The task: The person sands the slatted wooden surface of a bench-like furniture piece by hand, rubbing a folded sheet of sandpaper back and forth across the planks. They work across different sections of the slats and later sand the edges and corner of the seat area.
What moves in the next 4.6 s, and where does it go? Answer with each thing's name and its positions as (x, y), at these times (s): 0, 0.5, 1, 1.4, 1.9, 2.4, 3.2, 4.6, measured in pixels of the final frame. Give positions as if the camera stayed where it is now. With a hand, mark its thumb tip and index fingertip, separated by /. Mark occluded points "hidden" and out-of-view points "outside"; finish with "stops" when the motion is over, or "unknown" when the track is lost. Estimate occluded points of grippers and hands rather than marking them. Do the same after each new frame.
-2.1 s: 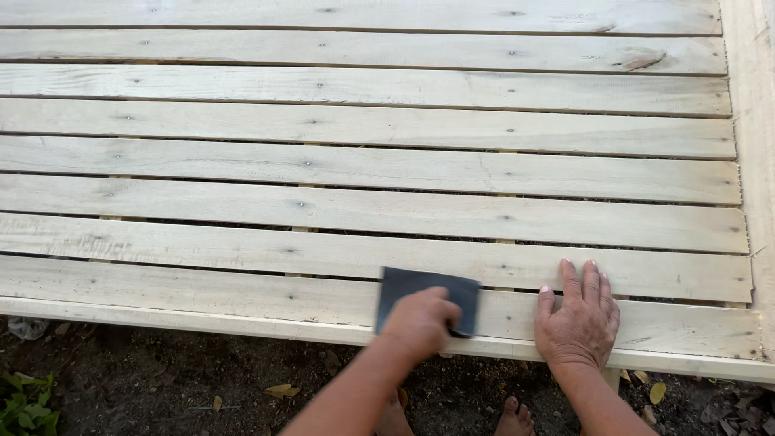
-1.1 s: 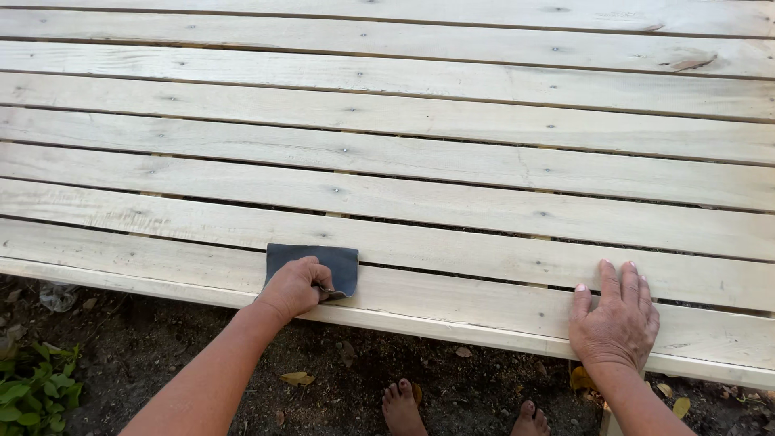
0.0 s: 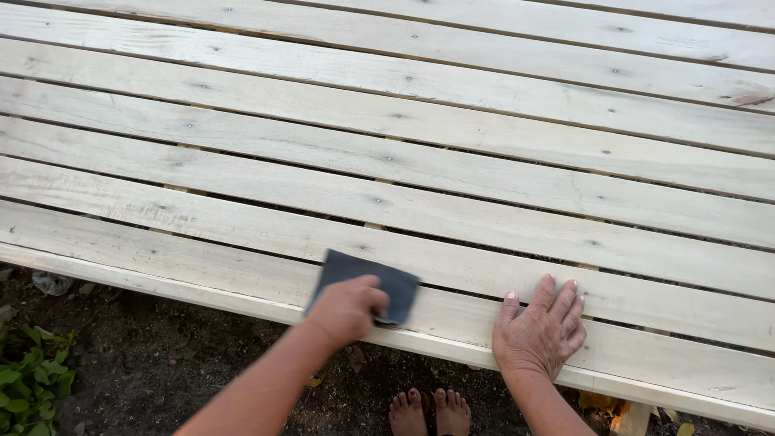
dark gray folded sandpaper: (366, 286) (429, 304) (451, 307) (369, 289) (286, 271) (339, 274) (202, 248) (226, 230)
left hand: (363, 311)/(380, 316) (435, 339)/(447, 341) (458, 342)/(469, 343) (381, 326)/(394, 326) (298, 293)/(310, 292) (340, 306)/(361, 300) (220, 268)/(232, 267) (258, 255)/(253, 216)
right hand: (511, 296)/(554, 277) (513, 305)/(549, 281) (515, 305)/(549, 279) (515, 303)/(550, 278) (525, 302)/(560, 277) (522, 293)/(565, 276) (432, 276)/(476, 261) (432, 285)/(474, 269)

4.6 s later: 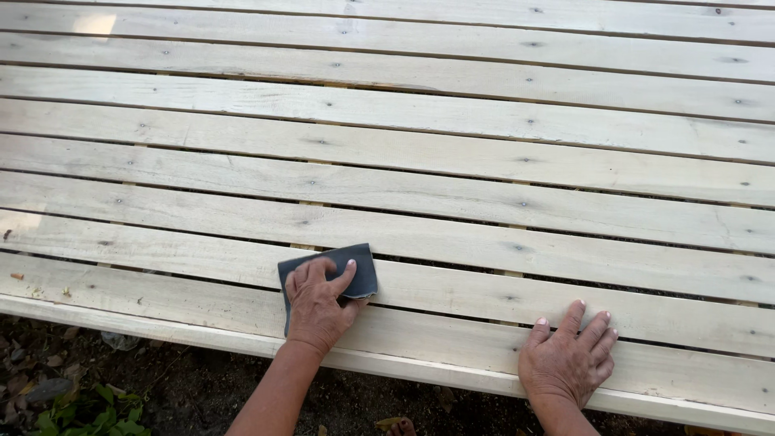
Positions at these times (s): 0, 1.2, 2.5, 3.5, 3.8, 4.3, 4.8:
dark gray folded sandpaper: (328, 280) (272, 281) (316, 268) (327, 278) (199, 251) (298, 246) (363, 254)
left hand: (362, 303)/(353, 263) (286, 294)/(304, 262) (344, 275)/(346, 247) (330, 294)/(356, 257) (223, 257)/(229, 227) (300, 267)/(330, 237) (364, 288)/(390, 253)
right hand: (542, 322)/(585, 303) (542, 321)/(587, 304) (542, 321)/(578, 297) (431, 298)/(465, 274) (386, 295)/(421, 269) (389, 295)/(426, 275) (384, 301)/(419, 282)

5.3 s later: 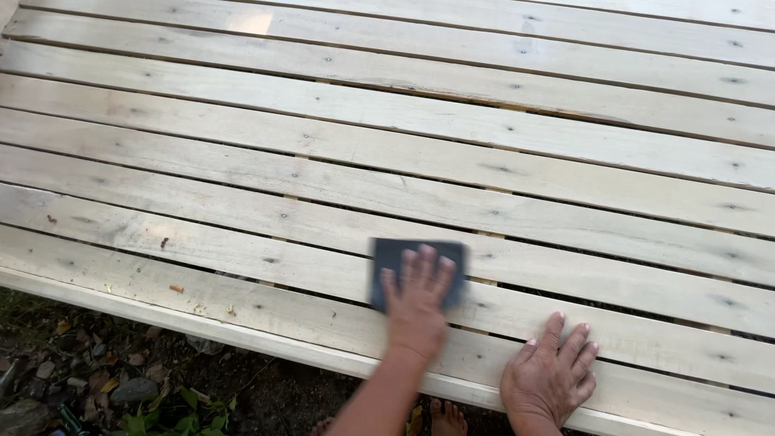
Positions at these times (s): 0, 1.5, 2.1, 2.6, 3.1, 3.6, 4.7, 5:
dark gray folded sandpaper: (419, 275) (397, 328) (400, 355) (407, 360) (399, 353) (310, 324) (222, 311) (115, 287)
left hand: (426, 303)/(450, 254) (379, 376)/(425, 368) (396, 403)/(432, 381) (417, 410)/(441, 375) (410, 398)/(426, 364) (319, 352)/(334, 324) (236, 333)/(247, 313) (136, 309)/(146, 295)
right hand: (531, 339)/(562, 314) (552, 344)/(570, 327) (544, 343)/(570, 326) (547, 343)/(574, 326) (558, 337)/(586, 317) (420, 300)/(449, 279) (340, 285)/(366, 261) (379, 291)/(391, 272)

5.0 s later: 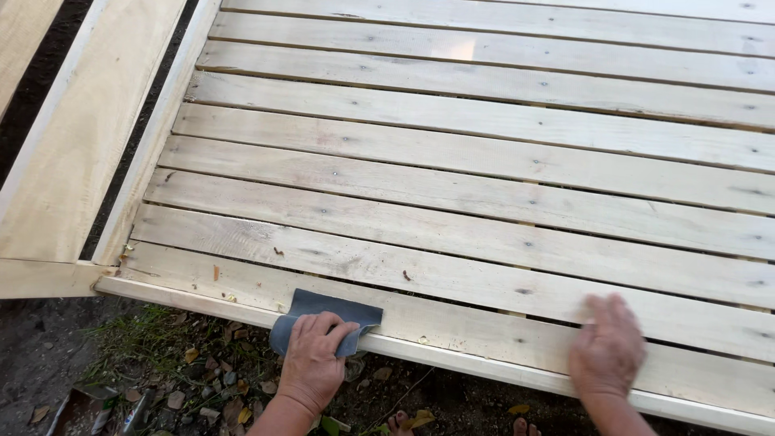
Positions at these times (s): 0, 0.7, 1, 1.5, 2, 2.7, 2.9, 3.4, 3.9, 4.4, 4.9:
dark gray folded sandpaper: (326, 321) (331, 314) (486, 327) (494, 333) (474, 330) (427, 315) (389, 306) (419, 315) (282, 242) (422, 274) (504, 277)
left hand: (350, 343)/(355, 328) (356, 333)/(356, 336) (502, 368)/(523, 371) (505, 371)/(514, 367) (485, 364)/(495, 363) (434, 345)/(444, 350) (395, 337)/(404, 340) (426, 349)/(435, 351) (315, 265)/(307, 246) (441, 300)/(469, 279) (520, 308)/(534, 274)
right hand: (585, 318)/(587, 297) (594, 318)/(602, 300) (591, 319)/(603, 301) (588, 318)/(601, 301) (585, 318)/(601, 301) (580, 308)/(604, 290) (488, 303)/(516, 274) (483, 308)/(505, 279) (478, 311)/(502, 283) (527, 285)/(551, 262) (586, 277)/(604, 253)

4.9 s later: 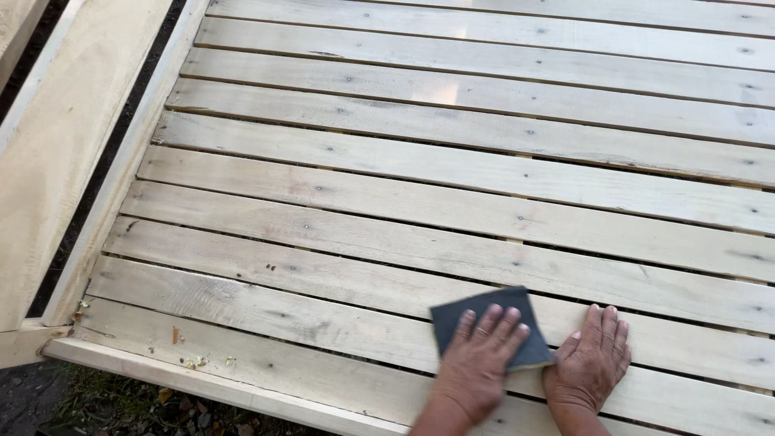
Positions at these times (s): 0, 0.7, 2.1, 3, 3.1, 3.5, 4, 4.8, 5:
dark gray folded sandpaper: (489, 329) (412, 257) (332, 237) (381, 252) (376, 231) (375, 255) (404, 311) (449, 267) (619, 308)
left hand: (506, 365)/(521, 328) (445, 283)/(442, 241) (375, 244)/(365, 208) (409, 267)/(406, 234) (408, 244)/(401, 213) (404, 272)/(398, 239) (426, 331)/(433, 292) (482, 272)/(470, 235) (640, 338)/(655, 301)
right hand: (576, 331)/(596, 305) (563, 333)/(592, 307) (567, 340)/(597, 315) (564, 339)/(594, 314) (565, 338)/(595, 313) (563, 337)/(594, 313) (557, 336)/(591, 312) (688, 323)/(698, 301) (686, 333)/(693, 306)

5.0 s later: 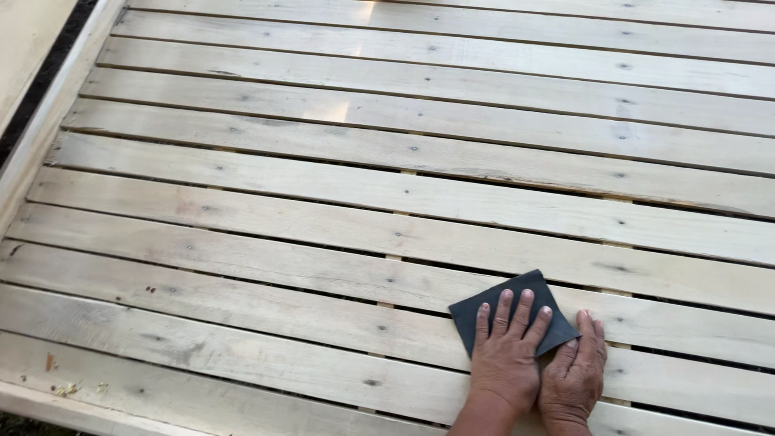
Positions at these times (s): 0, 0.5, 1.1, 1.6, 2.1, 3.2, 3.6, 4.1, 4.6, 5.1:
dark gray folded sandpaper: (512, 317) (470, 303) (465, 304) (373, 276) (317, 280) (360, 329) (317, 322) (240, 309) (200, 291) (144, 264)
left hand: (528, 348)/(544, 310) (484, 325)/(492, 279) (489, 330)/(495, 281) (404, 282)/(395, 245) (361, 277)/(345, 242) (378, 362)/(392, 315) (333, 355)/(335, 299) (262, 340)/(267, 314) (132, 346)/(72, 323) (130, 360)/(124, 352)
right hand: (569, 341)/(580, 314) (558, 339)/(569, 311) (572, 349)/(595, 318) (565, 347)/(583, 318) (566, 349)/(585, 318) (591, 332)/(603, 307) (547, 316)/(569, 292) (288, 326)/(250, 276) (236, 318)/(203, 293) (176, 292)/(130, 280)

